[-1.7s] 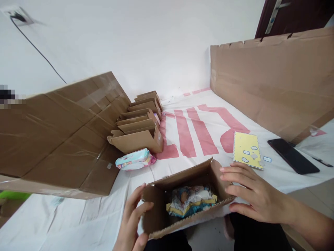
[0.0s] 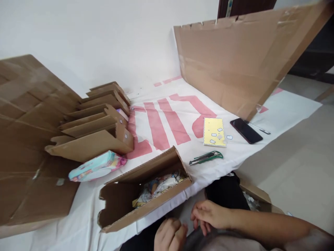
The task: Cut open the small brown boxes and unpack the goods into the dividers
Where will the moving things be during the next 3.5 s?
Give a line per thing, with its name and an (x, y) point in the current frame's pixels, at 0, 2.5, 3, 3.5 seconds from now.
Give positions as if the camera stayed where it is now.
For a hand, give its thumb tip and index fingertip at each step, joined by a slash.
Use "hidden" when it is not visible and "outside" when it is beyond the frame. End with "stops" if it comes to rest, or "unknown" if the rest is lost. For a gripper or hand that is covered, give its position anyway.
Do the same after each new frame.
small brown cardboard box: (145, 192) (145, 192) (145, 192) (150, 198)
blue and yellow snack bag: (158, 188) hidden (145, 195) (130, 183)

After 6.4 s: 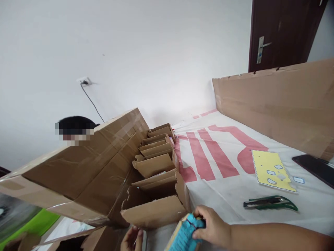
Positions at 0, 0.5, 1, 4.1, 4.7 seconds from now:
green utility knife: (270, 204) (270, 204) (270, 204) (271, 201) (236, 179)
blue and yellow snack bag: (185, 236) (176, 223) (171, 210) (159, 189) (159, 189)
small brown cardboard box: hidden hidden hidden (193, 229) (217, 218)
right hand: (195, 238)/(195, 223) (185, 236)/(186, 214) (191, 231)/(187, 217) (253, 206)/(244, 197) (243, 182)/(235, 175)

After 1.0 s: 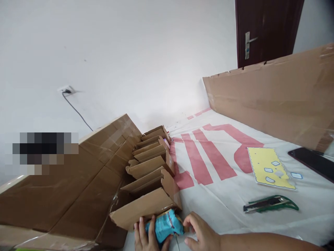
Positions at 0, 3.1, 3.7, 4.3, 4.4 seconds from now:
green utility knife: (271, 204) (271, 204) (233, 187) (195, 219) (203, 217)
blue and yellow snack bag: (166, 225) (153, 202) stops
small brown cardboard box: hidden (191, 246) (216, 230) (217, 237) (218, 235)
right hand: (190, 246)/(185, 229) (254, 210)/(244, 201) (240, 188)/(231, 181) (200, 210)/(197, 212) (207, 206)/(205, 210)

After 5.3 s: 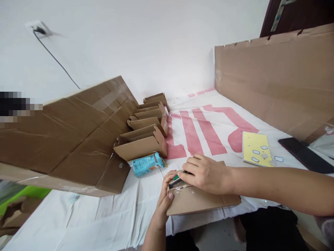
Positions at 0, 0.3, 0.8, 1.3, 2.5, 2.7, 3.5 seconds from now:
green utility knife: (181, 181) (184, 182) (231, 169) (242, 180) stops
left hand: (171, 192)/(174, 177) (171, 192)/(175, 177) (170, 191)/(174, 177) (170, 191)/(174, 177) (169, 190)/(174, 177) (169, 190)/(173, 177) (159, 205)/(166, 190)
right hand: (186, 175)/(184, 175) (192, 180)/(190, 180) (243, 157)/(232, 164) (244, 177)/(238, 175) (223, 169)/(220, 171) (252, 179)/(247, 182) (254, 184)/(246, 182)

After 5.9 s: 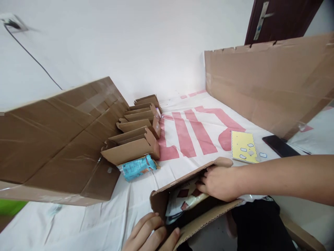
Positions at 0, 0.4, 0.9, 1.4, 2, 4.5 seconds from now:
white and cream food pouch: (187, 199) (192, 197) (180, 163) (167, 126) (169, 121) (192, 201)
right hand: (213, 192)/(204, 190) (207, 175)/(202, 179) (206, 137)/(204, 143) (186, 111)/(182, 113) (177, 128)/(178, 123) (203, 208)/(199, 201)

